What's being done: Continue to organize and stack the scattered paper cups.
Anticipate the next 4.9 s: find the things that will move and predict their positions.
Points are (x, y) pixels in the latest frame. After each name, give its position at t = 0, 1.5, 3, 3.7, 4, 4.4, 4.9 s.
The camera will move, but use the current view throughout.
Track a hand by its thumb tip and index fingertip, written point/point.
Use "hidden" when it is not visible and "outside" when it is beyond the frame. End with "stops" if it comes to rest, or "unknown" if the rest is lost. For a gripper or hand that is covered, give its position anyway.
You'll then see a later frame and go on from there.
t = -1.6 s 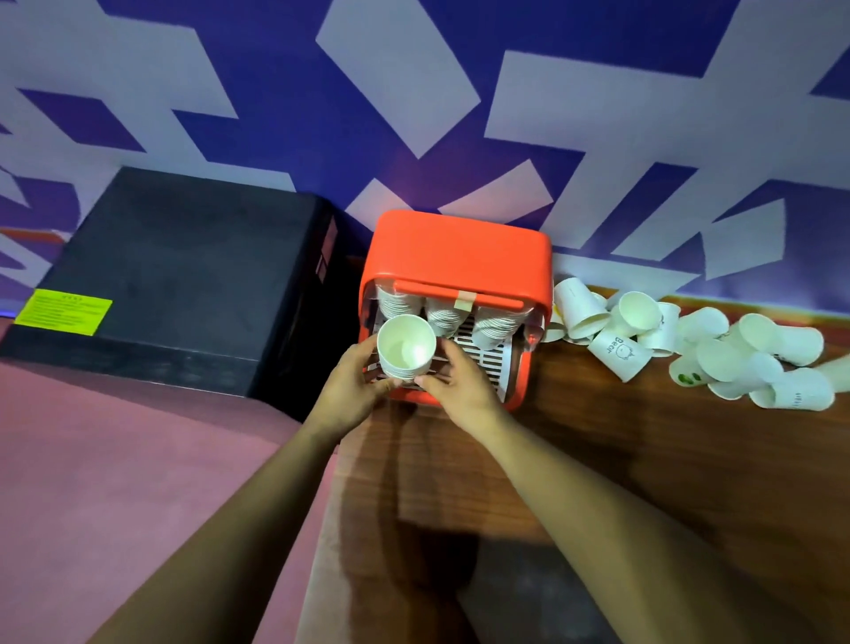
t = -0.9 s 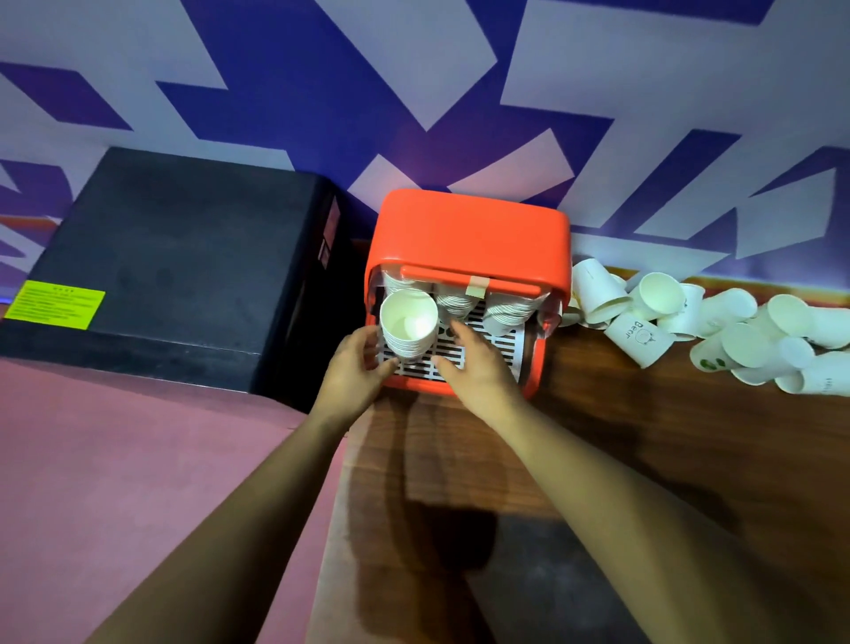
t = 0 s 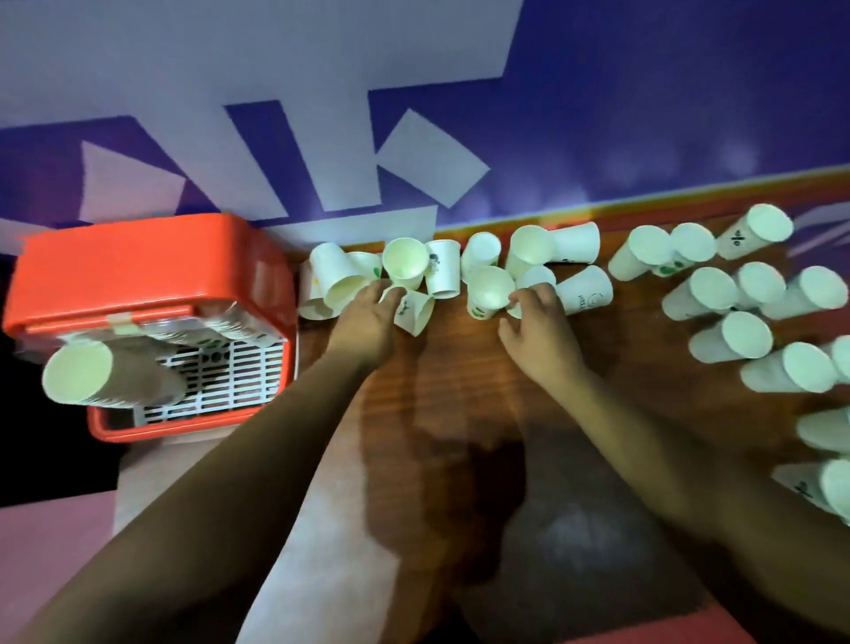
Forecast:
paper cup with bear print: (409, 309) (507, 363) (512, 382) stops
white paper cup: (489, 291) (508, 360) (493, 362) hidden hidden hidden hidden
white paper cup with yellow mark: (336, 275) (336, 275) (409, 306) (503, 370) (536, 384) hidden hidden
white paper cup with dark print: (534, 283) (534, 283) (544, 323) (557, 334) (552, 344) (504, 366) (503, 379)
paper cup with smiley print: (583, 289) (583, 289) (583, 289) (583, 289) (583, 289) (583, 289) (583, 311)
left hand: (386, 334)/(398, 290) (400, 317)/(384, 289) (429, 329)/(398, 301) (528, 396)/(493, 340) (559, 361)/(538, 307) (538, 387)/(507, 331) (538, 407)/(504, 345)
right hand: (506, 323)/(515, 303) (506, 393)/(498, 336) (564, 318)/(579, 290) (595, 329)/(597, 310) (588, 331)/(574, 325) (621, 295)/(656, 279) (606, 315)/(607, 315)

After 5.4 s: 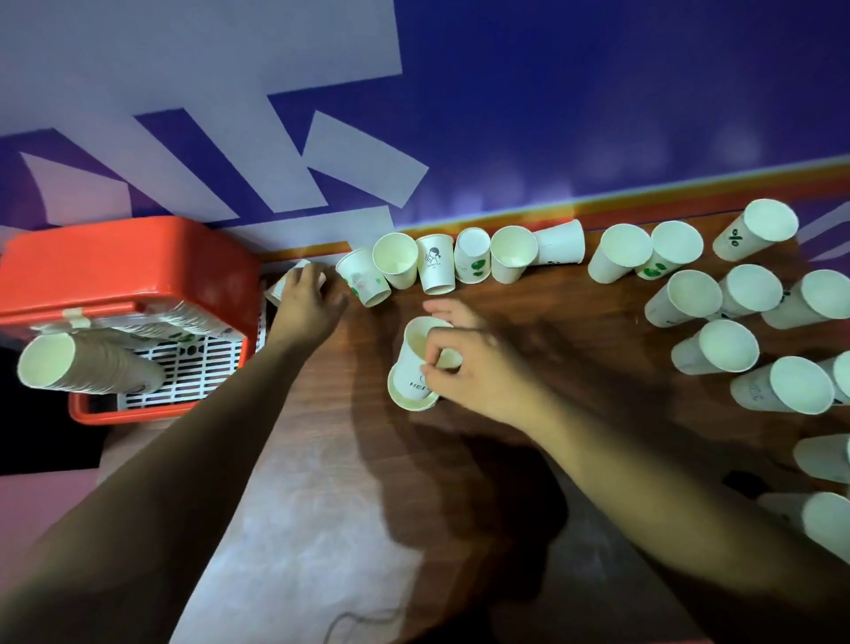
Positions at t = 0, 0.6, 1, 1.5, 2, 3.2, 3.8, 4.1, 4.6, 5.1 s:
paper cup with smiley print: (420, 359) (408, 386) (408, 386) hidden hidden hidden hidden hidden hidden hidden
white paper cup: (396, 259) (396, 259) (375, 275) (381, 362) (409, 395) hidden hidden hidden hidden hidden
paper cup with green leaves: (473, 255) (473, 255) (465, 247) (461, 269) (472, 306) (415, 407) hidden hidden hidden hidden
white paper cup: (513, 252) (513, 252) (513, 252) (513, 252) (513, 252) (463, 291) (412, 413) stops
white paper cup with yellow mark: (290, 281) (290, 281) (290, 281) (290, 281) (290, 281) (290, 281) (296, 284) (302, 280) (319, 293) (355, 356)
paper cup with cartoon portrait: (436, 263) (436, 263) (436, 263) (436, 263) (436, 263) (436, 263) (436, 263) (436, 263) (436, 263) (415, 272)
left hand: (345, 289)/(331, 274) (371, 285)/(375, 267) (361, 285)/(352, 284) (372, 382)/(364, 378) (420, 433)/(413, 357) (413, 403)/(401, 356) (292, 313)/(271, 287) (305, 304)/(278, 269) (322, 306)/(292, 284) (332, 351)/(323, 338)
right hand: (426, 370)/(435, 369) (436, 322)/(449, 297) (446, 260)/(458, 238) (469, 273)/(469, 260) (482, 308)/(491, 314) (475, 311)/(478, 305) (411, 455)/(419, 442) (410, 396)/(426, 347) (427, 270)/(448, 260) (402, 270)/(434, 242)

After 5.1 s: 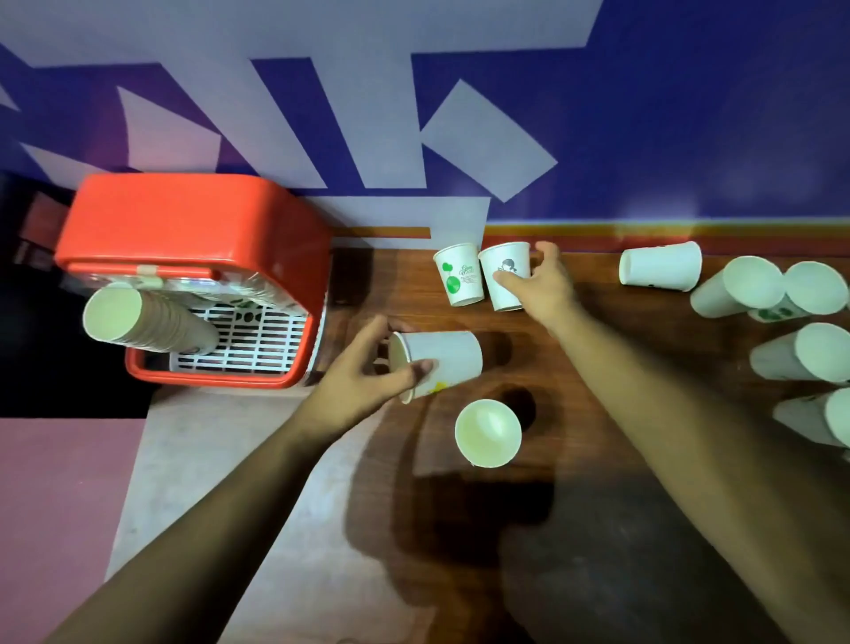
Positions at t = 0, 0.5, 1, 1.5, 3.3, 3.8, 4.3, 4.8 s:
paper cup with bear print: (487, 433) (487, 433) (487, 433) (473, 440) (516, 460) (516, 460) (516, 460) (500, 479)
white paper cup with yellow mark: (437, 363) (483, 431) hidden hidden hidden hidden hidden hidden
paper cup with cartoon portrait: (506, 275) (586, 344) (532, 468) (462, 467) (603, 540) (603, 540) hidden hidden
paper cup with percent sign: hidden hidden outside outside outside outside (571, 526) (499, 454)
paper cup with percent sign: outside outside outside outside outside outside (668, 466) (585, 435)
left hand: (432, 365)/(417, 344) (505, 482)/(500, 407) (483, 453)/(493, 381) (448, 454)/(468, 395) outside outside/(834, 635) (586, 544)/(544, 444) (517, 503)/(499, 405)
right hand: (498, 273)/(536, 246) (556, 346)/(601, 291) (503, 470)/(545, 392) (468, 466)/(508, 400) outside outside (740, 571)/(743, 559) (618, 501)/(627, 503)

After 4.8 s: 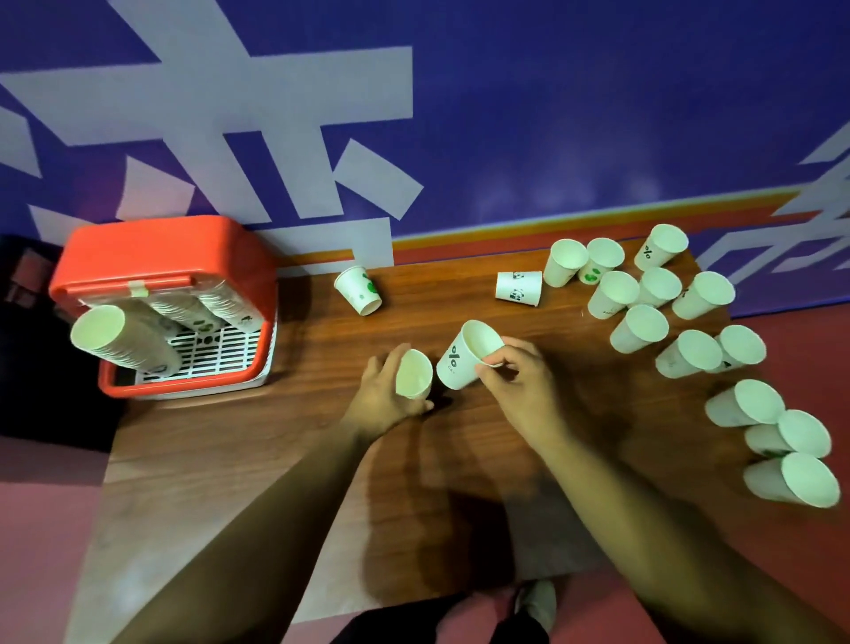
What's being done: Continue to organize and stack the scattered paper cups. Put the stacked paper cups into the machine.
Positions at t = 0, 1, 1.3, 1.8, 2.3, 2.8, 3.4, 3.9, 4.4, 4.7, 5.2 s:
stack of white paper cups: (124, 340) (124, 340) (124, 340) (124, 340) (124, 340) (124, 340) (124, 340) (124, 340) (114, 332) (111, 331) (89, 342)
paper cup with bear print: (424, 409) (397, 436) (440, 439) (442, 434) (436, 451) (329, 444) (190, 358) (199, 352) (196, 350) (198, 349) (184, 358)
paper cup with percent sign: (469, 355) (428, 371) (456, 360) (427, 346) (430, 371) hidden hidden hidden hidden hidden hidden
paper cup with panda print: (519, 287) (519, 287) (519, 287) (499, 313) (454, 339) (331, 356) (186, 333) (185, 327) (176, 324) (172, 322) (136, 328)
left hand: (431, 407)/(410, 346) (432, 400)/(428, 364) (466, 376)/(467, 369) (438, 360)/(450, 358) (452, 384)/(431, 371) (332, 392)/(320, 361) (163, 369)/(152, 331) (135, 369)/(101, 359) (142, 353)/(112, 327) (146, 354)/(115, 328) (146, 405)/(141, 401)
right hand: (481, 369)/(486, 368) (450, 377)/(440, 376) (493, 362)/(487, 358) (510, 326)/(530, 297) (488, 320)/(486, 310) (335, 350)/(338, 320) (165, 379)/(175, 325) (172, 368)/(196, 317) (178, 363)/(201, 320) (185, 360)/(208, 318) (241, 357)/(249, 333)

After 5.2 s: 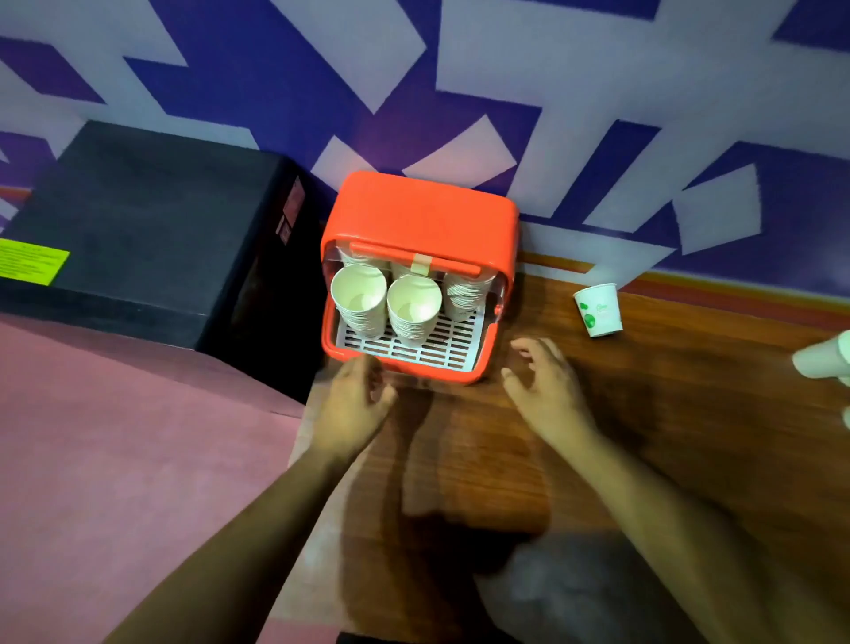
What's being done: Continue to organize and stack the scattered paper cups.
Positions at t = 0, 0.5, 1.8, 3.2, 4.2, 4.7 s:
paper cup with green leaves: (598, 309) (598, 309) (772, 335) outside outside outside
left hand: (390, 388)/(383, 379) (586, 342)/(568, 336) outside/(820, 316) outside outside outside
right hand: (506, 370)/(514, 342) (642, 337)/(651, 327) (805, 385)/(843, 344) outside outside outside

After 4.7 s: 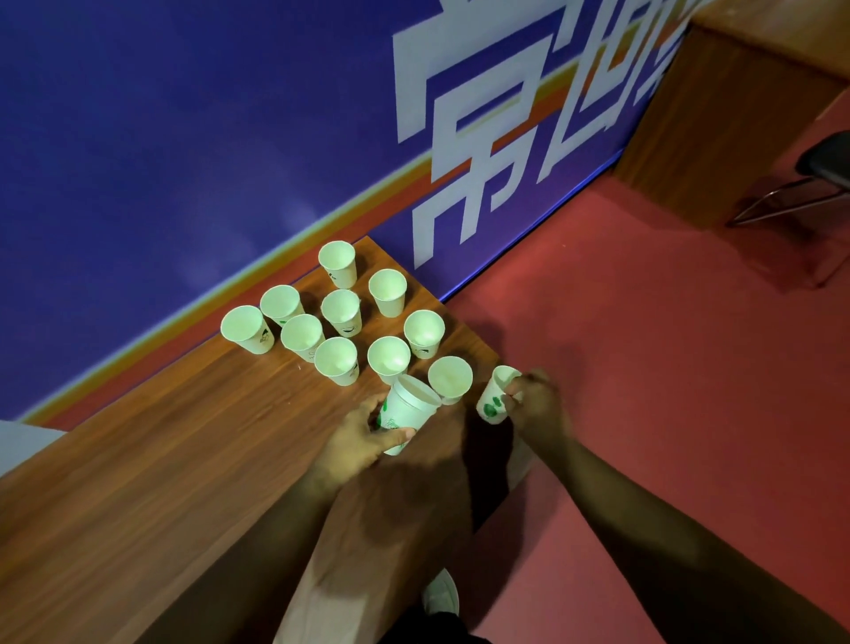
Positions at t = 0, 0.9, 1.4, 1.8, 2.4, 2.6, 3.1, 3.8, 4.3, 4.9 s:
paper cup with green leaves: (405, 414) (377, 409) (357, 418) (319, 450) (253, 449) (274, 435) (312, 419) (311, 415) (320, 410) (311, 409)
white paper cup: (414, 394) (381, 380) (368, 399) hidden hidden hidden hidden hidden hidden hidden
paper cup with green leaves: (498, 394) (389, 380) (380, 399) hidden hidden hidden hidden hidden hidden hidden
white paper cup with small print: (449, 380) (459, 380) (416, 363) (349, 410) (287, 389) (301, 388) (324, 380) hidden hidden hidden
white paper cup with small print: (389, 359) (389, 359) (389, 359) (389, 359) (403, 360) (402, 360) (405, 364) (346, 366) (344, 366) (338, 375)
paper cup with cartoon portrait: (424, 333) (424, 333) (424, 333) (424, 333) (424, 333) (424, 333) (424, 333) (424, 333) (424, 330) (348, 341)
left hand: (413, 433)/(401, 399) (379, 412)/(368, 401) (362, 436)/(347, 408) (327, 462)/(318, 431) (261, 458)/(246, 433) (284, 445)/(265, 425) (325, 421)/(301, 411) (328, 429)/(307, 407) (334, 414)/(311, 401) (327, 419)/(308, 399)
right hand: (510, 397)/(513, 408) (447, 391)/(456, 375) (434, 355)/(435, 358) (338, 421)/(340, 398) (380, 384)/(389, 359) (389, 383)/(391, 367) (409, 377)/(403, 374) (346, 354)/(341, 347) (413, 344)/(420, 324) (358, 337)/(363, 336)

